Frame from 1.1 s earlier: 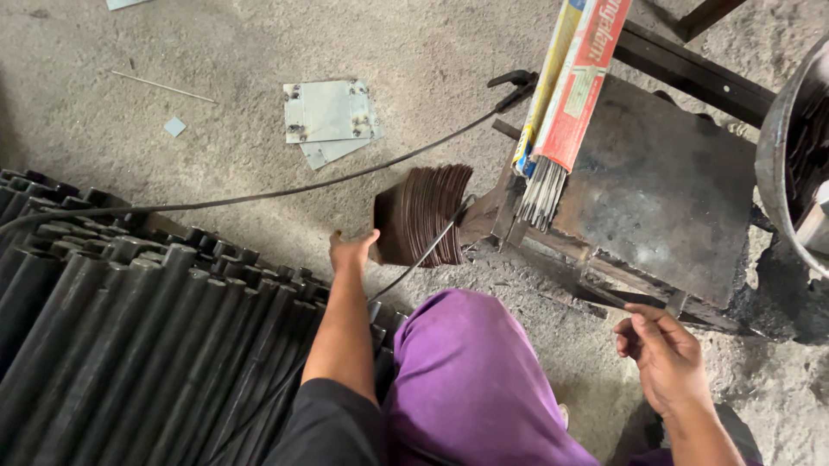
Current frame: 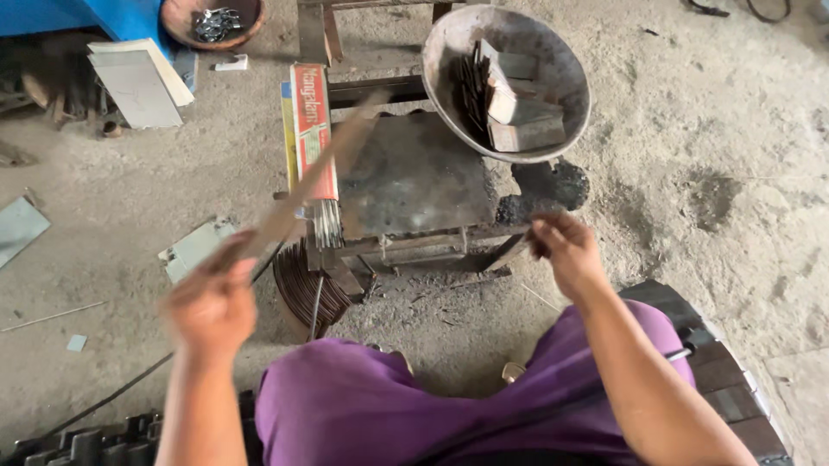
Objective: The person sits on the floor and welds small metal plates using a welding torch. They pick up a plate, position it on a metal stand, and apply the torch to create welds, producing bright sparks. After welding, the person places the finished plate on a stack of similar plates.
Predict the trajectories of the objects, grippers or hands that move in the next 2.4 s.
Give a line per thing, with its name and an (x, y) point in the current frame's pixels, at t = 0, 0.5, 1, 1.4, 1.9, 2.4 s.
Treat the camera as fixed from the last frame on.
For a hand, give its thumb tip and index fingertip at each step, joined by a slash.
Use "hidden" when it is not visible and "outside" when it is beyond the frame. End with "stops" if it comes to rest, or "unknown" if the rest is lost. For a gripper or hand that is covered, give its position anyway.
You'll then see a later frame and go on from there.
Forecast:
large rusty brown metal plate: (295, 194) (418, 214) (413, 206) stops
small metal plate: (538, 237) (531, 145) (494, 149) stops
left hand: (240, 263)/(239, 261) (396, 277)/(421, 255) (402, 265)/(421, 247) (413, 268)/(416, 246) (409, 266)/(407, 247) (412, 270)/(408, 249)
right hand: (538, 225)/(529, 220) (525, 156)/(523, 145) (487, 158)/(484, 130) (486, 158)/(487, 128) (487, 160)/(487, 118) (492, 163)/(488, 122)

